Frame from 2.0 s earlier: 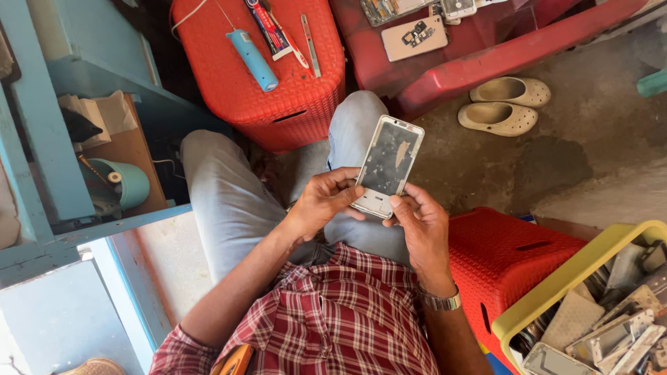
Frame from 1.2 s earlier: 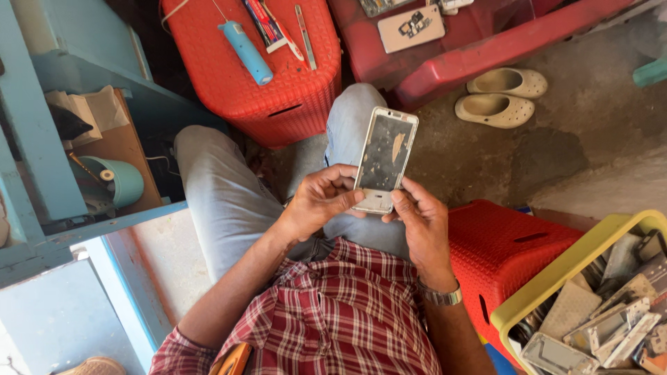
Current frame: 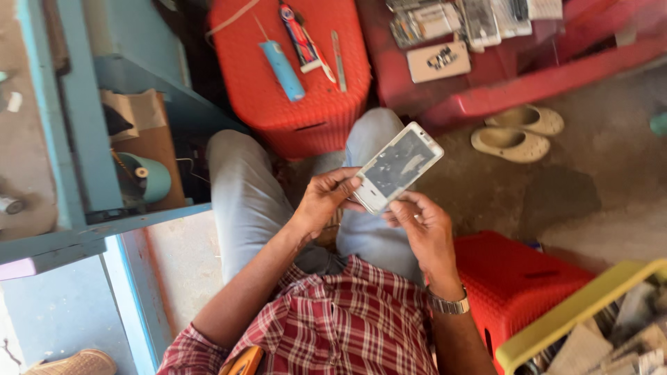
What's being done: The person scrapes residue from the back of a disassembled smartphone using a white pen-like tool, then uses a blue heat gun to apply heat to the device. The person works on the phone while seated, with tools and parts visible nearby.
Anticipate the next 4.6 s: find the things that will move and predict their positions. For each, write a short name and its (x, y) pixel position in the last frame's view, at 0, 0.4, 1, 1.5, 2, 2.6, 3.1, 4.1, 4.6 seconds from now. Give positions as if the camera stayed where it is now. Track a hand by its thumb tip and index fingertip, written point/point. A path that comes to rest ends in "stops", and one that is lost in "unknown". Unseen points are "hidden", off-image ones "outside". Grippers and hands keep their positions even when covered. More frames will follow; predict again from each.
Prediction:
white disassembled smartphone frame: (396, 169) (343, 159) (335, 155) (339, 157) (353, 165) (355, 166) (358, 167) (381, 179) (384, 181)
slim silver utility knife with red label: (339, 61) (339, 61) (336, 64) (377, 141) (397, 175) (397, 183) (397, 174) (414, 175) (399, 165)
left hand: (356, 182)/(367, 175) (311, 157)/(319, 162) (315, 158)/(316, 157) (321, 160)/(325, 155) (333, 167)/(338, 161) (334, 171)/(340, 164) (338, 173)/(339, 164) (379, 188)/(374, 186) (379, 184)/(382, 184)
right hand: (396, 203)/(393, 195) (372, 93)/(371, 90) (343, 78)/(349, 70) (406, 176)/(392, 140) (406, 188)/(402, 170) (402, 194)/(403, 169) (404, 192)/(411, 165) (414, 171)/(413, 154) (400, 167)/(401, 152)

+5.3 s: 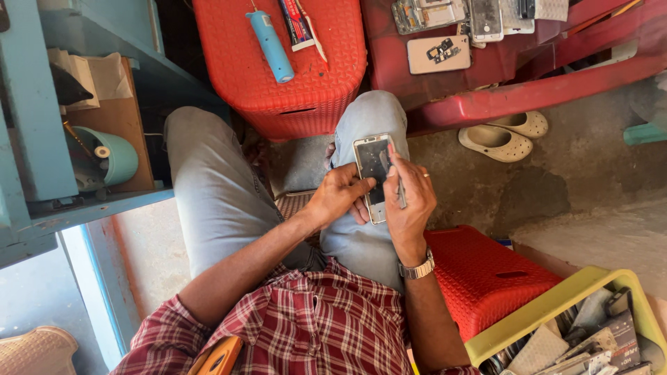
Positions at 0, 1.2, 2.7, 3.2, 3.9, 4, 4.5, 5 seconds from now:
slim silver utility knife with red label: (397, 174) (402, 177) (380, 180) (392, 175) (389, 177) (394, 175) (394, 175) (402, 173)
right hand: (392, 170)/(394, 155) (398, 165)/(398, 151) (377, 170)/(377, 155) (387, 165)/(388, 147) (384, 168)/(383, 150) (387, 167)/(387, 149) (387, 167)/(387, 149) (400, 166)/(401, 148)

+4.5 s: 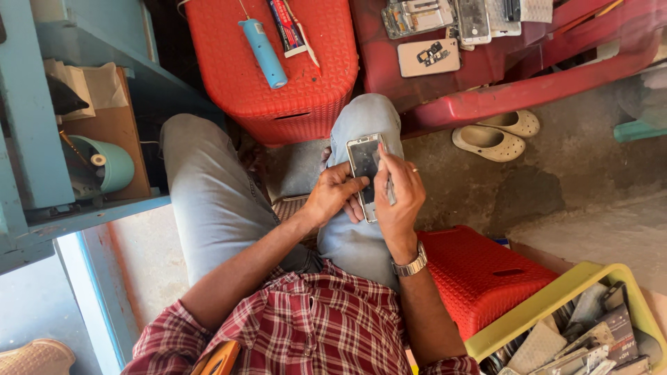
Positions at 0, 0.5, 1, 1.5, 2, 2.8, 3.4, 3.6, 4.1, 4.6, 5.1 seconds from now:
slim silver utility knife with red label: (387, 174) (394, 171) (425, 177) (421, 207) (401, 210) (420, 217) (410, 174) (402, 171) (395, 170) (387, 173) (389, 175)
left hand: (363, 180)/(369, 178) (365, 179)/(369, 179) (367, 178)/(370, 181) (363, 167)/(344, 168) (396, 203)/(398, 200) (376, 186)/(381, 187) (363, 167)/(348, 169) (366, 166)/(354, 170) stops
right hand: (380, 166)/(379, 148) (392, 164)/(392, 147) (425, 170)/(420, 161) (415, 232)/(426, 194) (404, 218)/(391, 211) (414, 206)/(407, 192) (397, 157)/(402, 147) (393, 153)/(398, 144) (385, 155)/(388, 143) (376, 158)/(379, 148) (378, 159)/(380, 147)

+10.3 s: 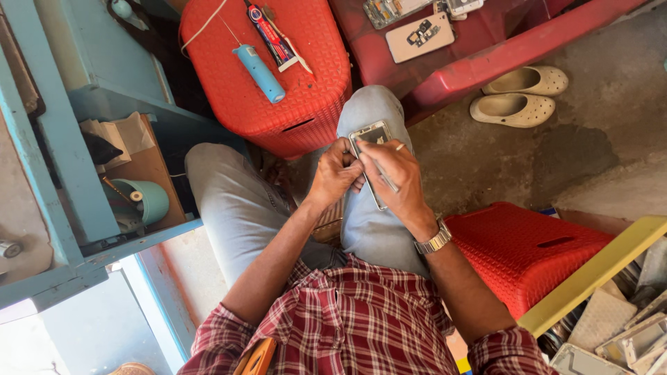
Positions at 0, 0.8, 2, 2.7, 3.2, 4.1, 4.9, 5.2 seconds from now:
slim silver utility knife with red label: (377, 166) (382, 164) (395, 157) (392, 158) (379, 168) (407, 158) (386, 164) (379, 164)
right hand: (366, 154)/(365, 141) (370, 153)/(369, 139) (381, 145)/(380, 132) (381, 144)/(381, 132) (365, 155)/(362, 141) (388, 149)/(390, 135) (369, 152)/(368, 139) (362, 155)/(360, 143)

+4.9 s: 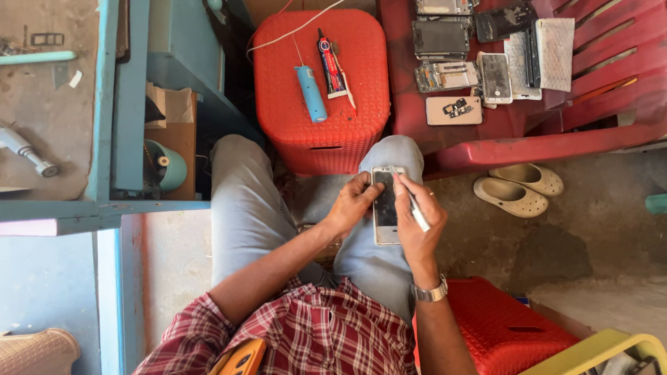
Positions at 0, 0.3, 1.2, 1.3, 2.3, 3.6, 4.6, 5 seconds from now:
slim silver utility knife with red label: (411, 201) (404, 199) (401, 202) (401, 203) (399, 204) stops
right hand: (399, 185)/(402, 174) (391, 187)/(393, 175) (390, 188)/(392, 176) (390, 188)/(392, 176) (389, 190)/(392, 177) stops

